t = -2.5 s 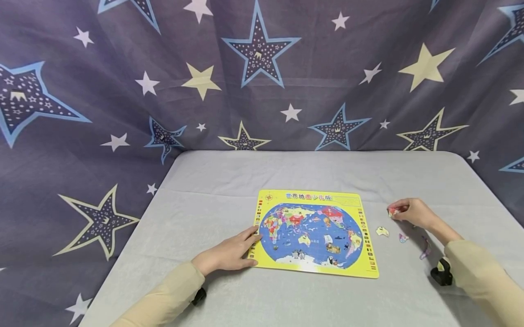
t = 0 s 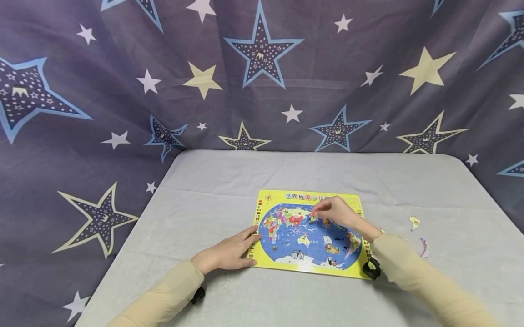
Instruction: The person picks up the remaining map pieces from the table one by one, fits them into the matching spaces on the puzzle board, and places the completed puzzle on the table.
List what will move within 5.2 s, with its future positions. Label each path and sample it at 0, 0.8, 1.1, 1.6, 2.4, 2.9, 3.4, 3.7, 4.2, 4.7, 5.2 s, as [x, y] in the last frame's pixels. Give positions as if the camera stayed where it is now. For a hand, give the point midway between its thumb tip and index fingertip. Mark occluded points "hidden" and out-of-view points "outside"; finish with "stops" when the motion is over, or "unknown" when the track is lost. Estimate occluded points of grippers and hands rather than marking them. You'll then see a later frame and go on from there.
red and green map puzzle piece: [314, 215] [288, 222] [280, 225] [274, 227] [273, 229] stops
right hand: [307, 213] [283, 221] [277, 224] [270, 226] [267, 229] [267, 232] [267, 233] [267, 232] [278, 226] [306, 223] [331, 220]

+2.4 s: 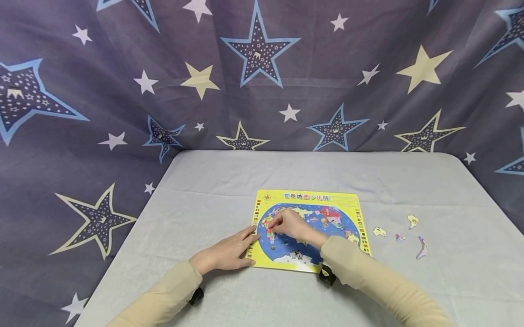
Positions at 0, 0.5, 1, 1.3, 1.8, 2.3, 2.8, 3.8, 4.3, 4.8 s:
right hand: [265, 228] [265, 232] [265, 233] [265, 232] [276, 226] [304, 222] [329, 220] [368, 230] stops

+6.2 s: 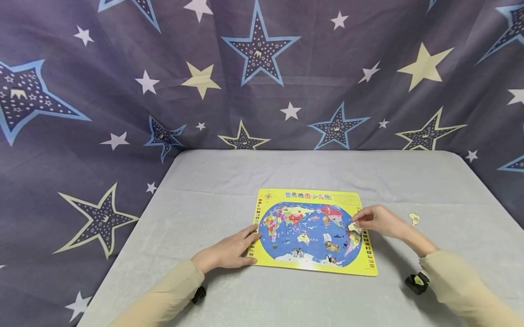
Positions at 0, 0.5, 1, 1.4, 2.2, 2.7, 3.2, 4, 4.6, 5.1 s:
yellow Australia puzzle piece: [355, 227] [336, 229] [315, 232] [307, 235] [303, 238] stops
right hand: [348, 223] [330, 224] [309, 228] [300, 232] [295, 236] [296, 235] [319, 225] [360, 214] [389, 212] [404, 213]

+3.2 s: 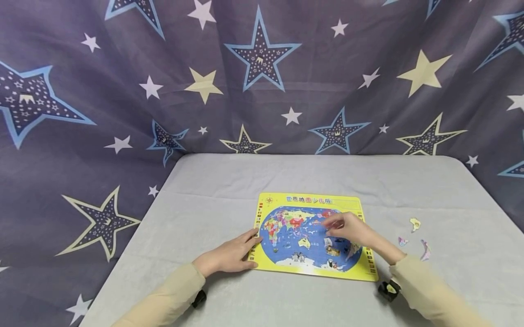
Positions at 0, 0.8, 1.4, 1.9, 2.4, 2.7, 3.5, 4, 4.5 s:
yellow Brazil puzzle piece: [415, 224] [415, 224] [415, 224] [415, 224] [415, 222] [416, 222] [418, 222] [412, 223] [396, 224]
right hand: [319, 229] [360, 218] [390, 216] [405, 217] [406, 220] [405, 221] [412, 219] [407, 218] [389, 220]

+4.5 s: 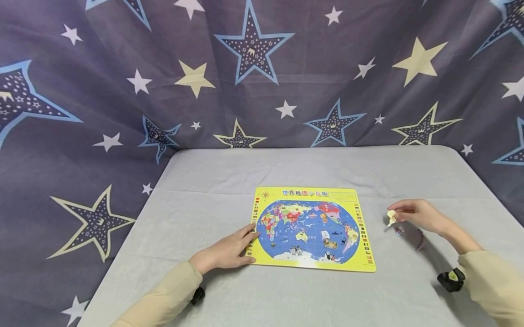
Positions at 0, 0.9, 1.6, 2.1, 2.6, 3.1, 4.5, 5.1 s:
yellow Brazil puzzle piece: [392, 216] [362, 226] [354, 232] stops
right hand: [385, 212] [357, 222] [348, 229] [346, 230] [343, 234] [343, 235] [395, 221] [412, 228]

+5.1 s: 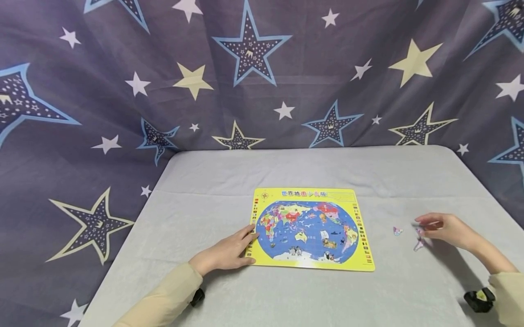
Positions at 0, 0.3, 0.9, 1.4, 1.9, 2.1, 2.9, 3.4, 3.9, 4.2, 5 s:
long curved pink puzzle piece: [420, 240] [420, 240] [421, 239] [421, 239] [421, 238] [421, 238] [395, 234] [374, 233] [359, 234] [353, 237] [349, 240]

